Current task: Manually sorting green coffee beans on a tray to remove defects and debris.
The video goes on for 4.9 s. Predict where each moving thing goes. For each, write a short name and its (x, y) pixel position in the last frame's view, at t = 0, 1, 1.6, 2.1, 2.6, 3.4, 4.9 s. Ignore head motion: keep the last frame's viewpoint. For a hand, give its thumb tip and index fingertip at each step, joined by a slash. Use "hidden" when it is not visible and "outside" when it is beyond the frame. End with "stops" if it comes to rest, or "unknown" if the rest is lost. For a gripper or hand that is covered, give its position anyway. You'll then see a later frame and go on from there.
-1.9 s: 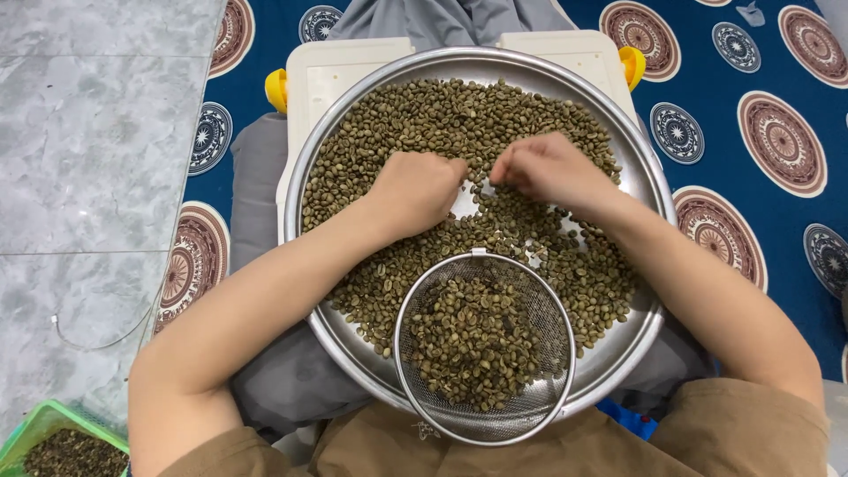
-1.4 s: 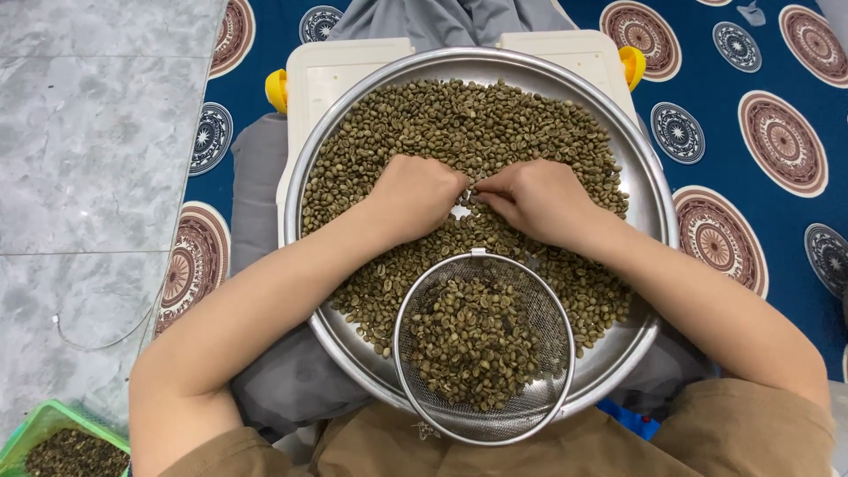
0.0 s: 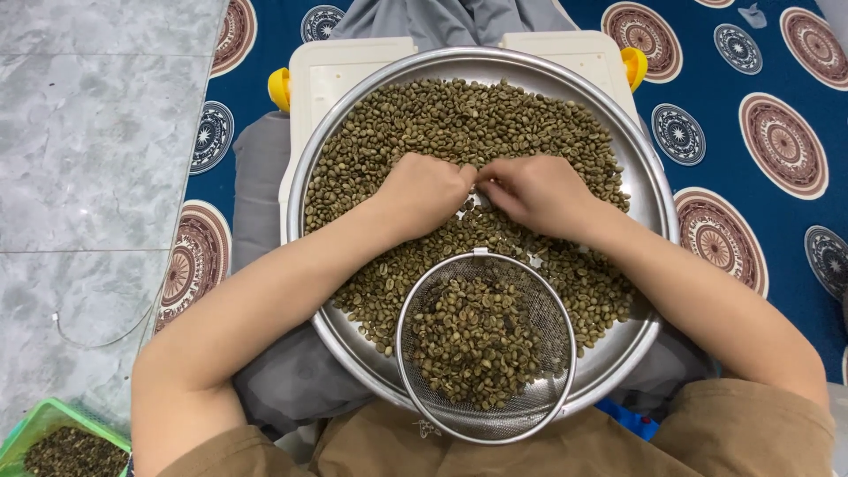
left hand: (461, 180)/(460, 174) (441, 188)/(441, 188) (426, 143)/(431, 156) (423, 177)/(427, 183) (438, 180)/(440, 177) (432, 175)/(441, 194) (430, 190)/(430, 191)
right hand: (494, 184)/(485, 178) (466, 163)/(451, 163) (476, 172)/(462, 169) (463, 180)/(452, 172) (470, 185)/(468, 181) (480, 161)/(468, 174) (495, 132)/(490, 141)

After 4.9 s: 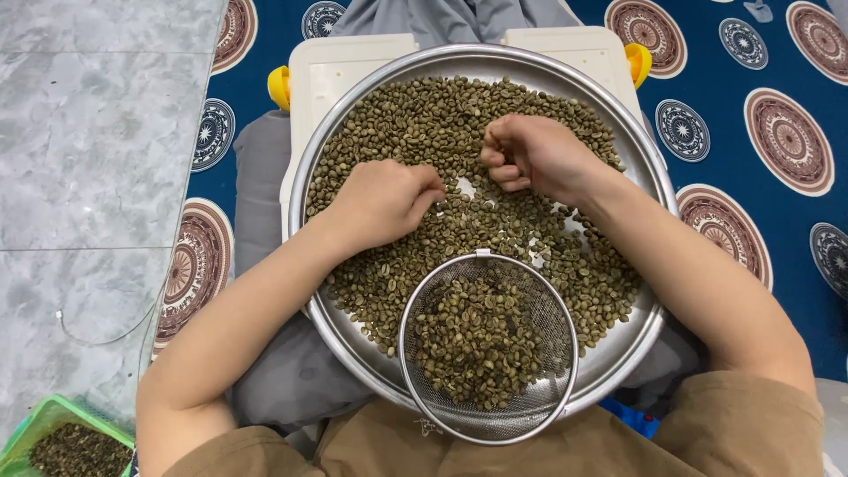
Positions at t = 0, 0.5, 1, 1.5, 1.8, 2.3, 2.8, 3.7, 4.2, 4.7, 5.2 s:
left hand: (431, 189)/(431, 189) (438, 201)/(440, 197) (418, 177)/(423, 202) (422, 182)/(435, 186) (423, 177)/(435, 177) (427, 193)/(432, 194) (434, 191)/(431, 182) (431, 156)/(438, 156) (419, 189)/(426, 187) (423, 198)/(424, 187) (423, 191)/(416, 186)
right hand: (496, 130)/(490, 139) (486, 139)/(468, 144) (470, 196)/(456, 193) (472, 173)/(460, 172) (493, 148)/(477, 152) (461, 200)/(449, 194) (458, 196)/(457, 190) (462, 177)/(453, 177) (452, 194)/(446, 186) (482, 150)/(468, 157) (449, 179)/(441, 170)

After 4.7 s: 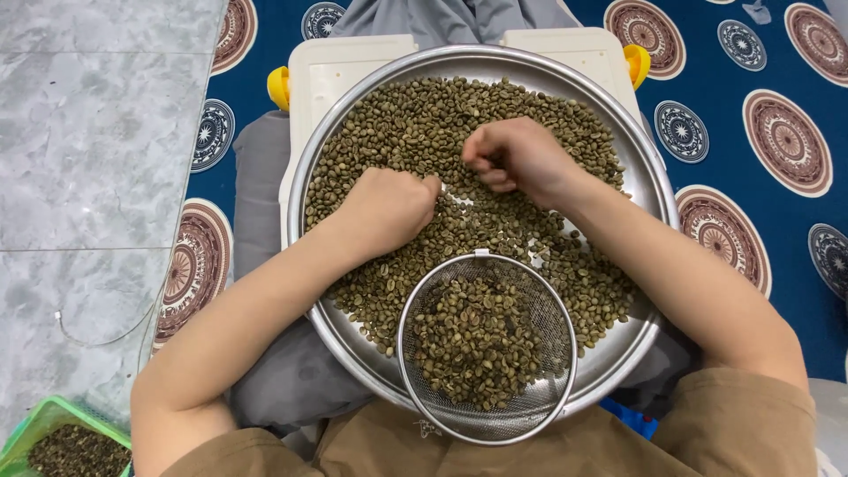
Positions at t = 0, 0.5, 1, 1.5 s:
left hand: (422, 198)/(424, 187) (423, 191)/(416, 186) (409, 162)/(408, 175) (414, 167)/(415, 180)
right hand: (481, 150)/(467, 157) (449, 179)/(440, 170) (458, 180)/(450, 174) (439, 182)/(438, 176)

